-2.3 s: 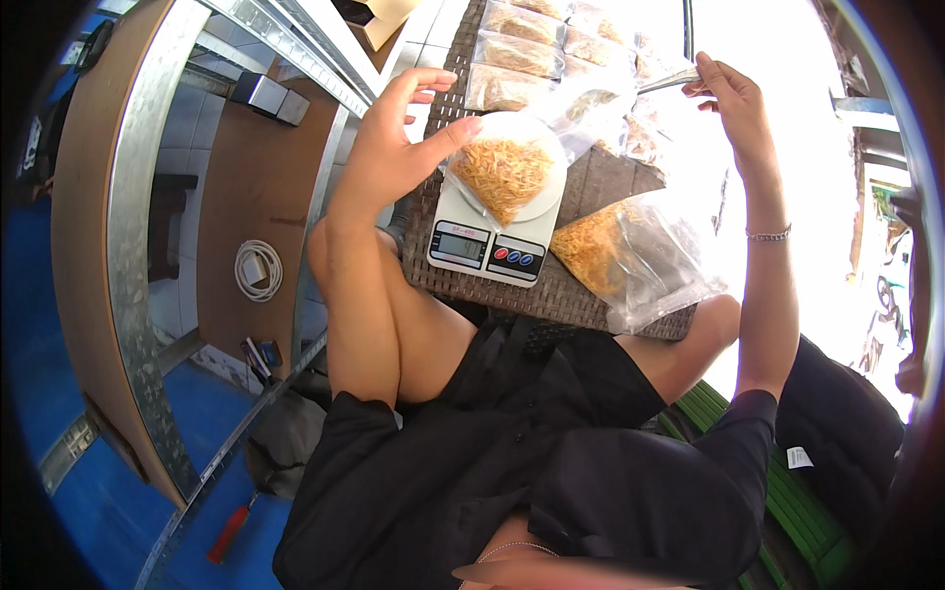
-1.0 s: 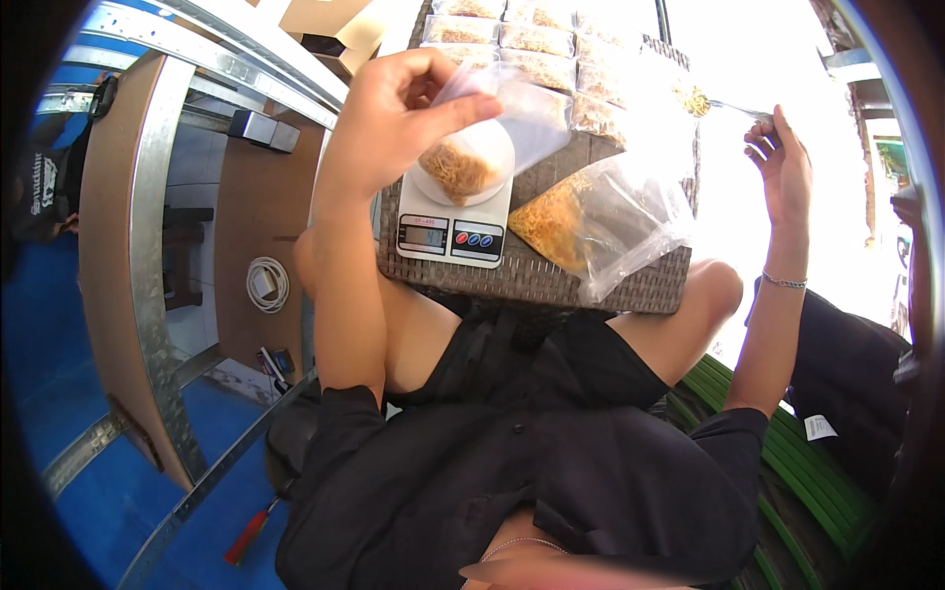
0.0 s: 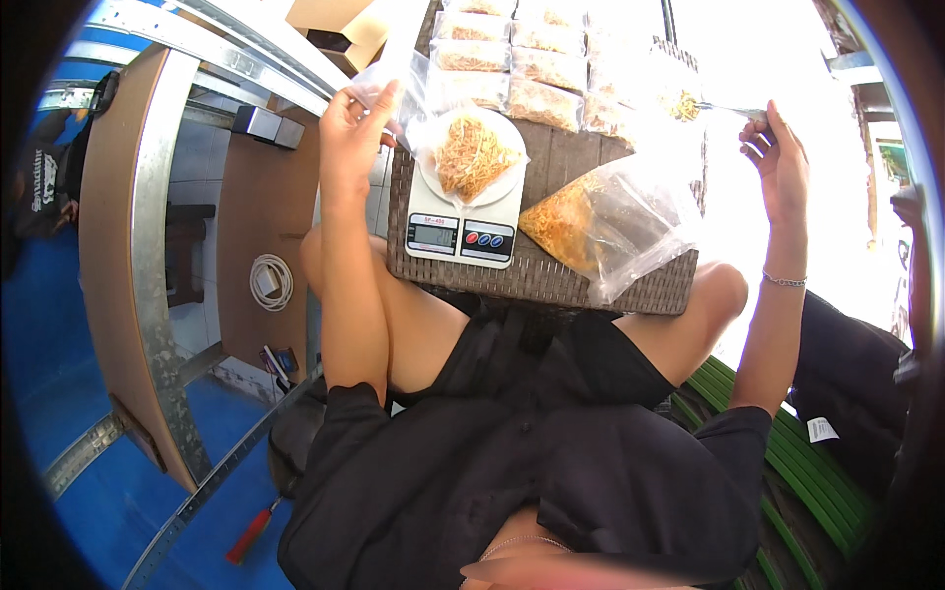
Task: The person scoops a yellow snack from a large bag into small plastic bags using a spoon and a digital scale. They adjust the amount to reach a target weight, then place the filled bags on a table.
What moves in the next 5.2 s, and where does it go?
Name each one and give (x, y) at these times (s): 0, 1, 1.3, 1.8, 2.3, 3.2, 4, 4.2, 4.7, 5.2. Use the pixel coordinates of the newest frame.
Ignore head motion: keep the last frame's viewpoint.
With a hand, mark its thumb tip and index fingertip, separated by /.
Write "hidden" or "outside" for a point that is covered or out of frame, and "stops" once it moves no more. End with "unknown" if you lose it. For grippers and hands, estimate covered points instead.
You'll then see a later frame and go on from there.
small clear plastic bag of yellow snack: (464, 147) (465, 151) (465, 151) (463, 139) (477, 166) stops
metal spoon: hidden (693, 106) (691, 105) (687, 103) (675, 79) (676, 70) (727, 302) (685, 260) (642, 251) (660, 232)
large clear plastic bag of yellow snack: (608, 224) (608, 224) (608, 224) (608, 224) (608, 224) (608, 224) (624, 221) (628, 213) (620, 201) (620, 201)
left hand: (395, 84)/(379, 91) (396, 104)/(351, 103) (362, 110)/(305, 111) (542, 203)/(508, 159) (363, 119)/(352, 105) (389, 115)/(371, 100) (610, 301)/(596, 268) (614, 284)/(600, 252) (391, 100)/(399, 100) (476, 99)/(470, 85)

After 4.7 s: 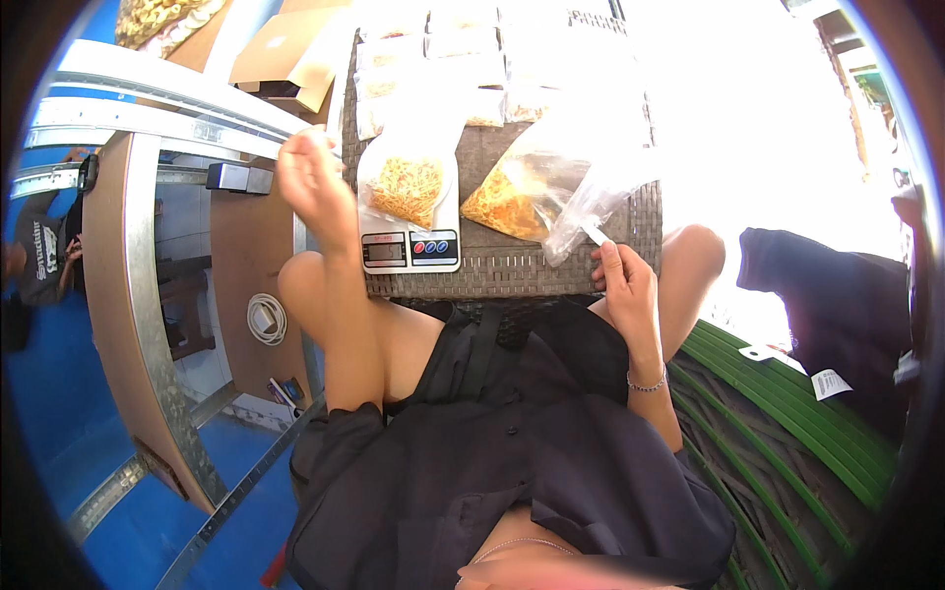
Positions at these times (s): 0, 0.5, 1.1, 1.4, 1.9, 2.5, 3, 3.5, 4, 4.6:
small clear plastic bag of yellow snack: (408, 183) (417, 181) (401, 173) (409, 135) (444, 42) (475, 55) (451, 66) (452, 76) (457, 70) (399, 61)
metal spoon: (589, 227) (585, 207) stops
left hand: (321, 140)/(329, 137) (404, 118)/(398, 106) (382, 133)/(371, 126) (400, 130)/(390, 109) (373, 55)/(402, 2) (462, 59)/(471, 48) (395, 30)/(448, 58) (395, 42)/(437, 58) (408, 42)/(440, 56) (352, 45)/(371, 46)
right hand: (605, 244)/(596, 258) (580, 227)/(569, 233) (632, 226)/(623, 227) (575, 211)/(576, 195) outside outside (475, 48)/(493, 55) (473, 52)/(519, 24) (480, 57)/(516, 26) (603, 69)/(605, 95)

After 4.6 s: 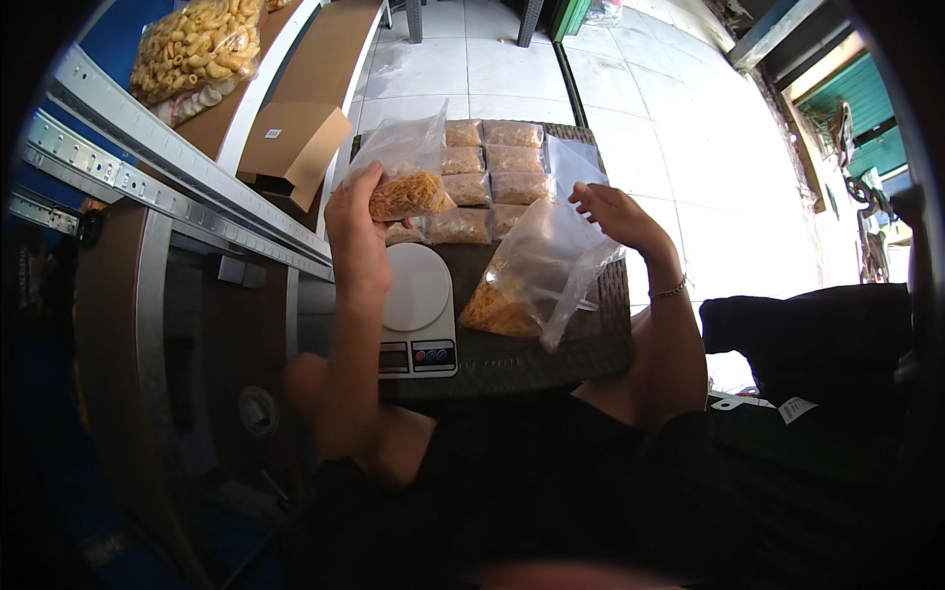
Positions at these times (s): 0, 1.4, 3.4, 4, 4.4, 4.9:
small clear plastic bag of yellow snack: (408, 186) (392, 189) (451, 201) (455, 201) (464, 176) (443, 178)
stack of empty clear plastic bags: (576, 168) (579, 195) (597, 346) stops
left hand: (368, 167)/(383, 168) (356, 172)/(365, 170) (416, 176)/(437, 187) (407, 174)/(427, 173) (447, 188)/(423, 151) (451, 204)/(433, 161)
right hand: (574, 183)/(575, 203) (580, 187)/(575, 154) (561, 236)/(559, 213) (472, 228)/(477, 185) (482, 206)/(484, 174) (472, 215)/(497, 193)

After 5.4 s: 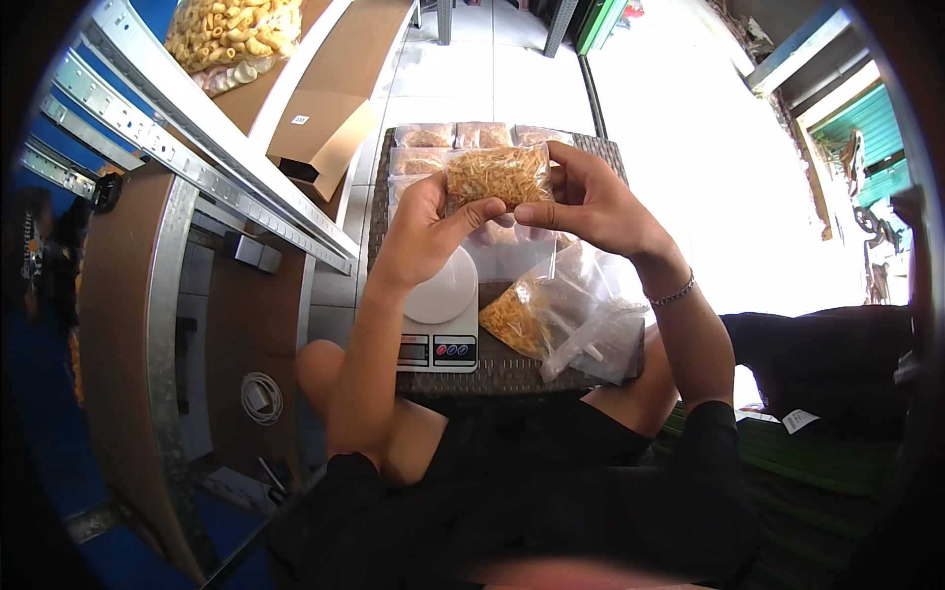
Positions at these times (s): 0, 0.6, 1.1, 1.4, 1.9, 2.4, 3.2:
small clear plastic bag of yellow snack: (498, 177) (506, 205) (506, 202) (515, 198) (606, 151) (597, 153) (596, 150)
left hand: (501, 207)/(497, 190) (507, 229)/(500, 177) (511, 239)/(493, 186) (509, 219)/(483, 188) (389, 183)/(384, 184) (371, 180)/(369, 182) (357, 183)/(358, 188)
right hand: (518, 218)/(511, 168) (530, 220)/(522, 170) (530, 224)/(534, 183) (549, 205)/(552, 190) (624, 149)/(623, 161) (615, 150)/(624, 166) (692, 270)/(687, 271)

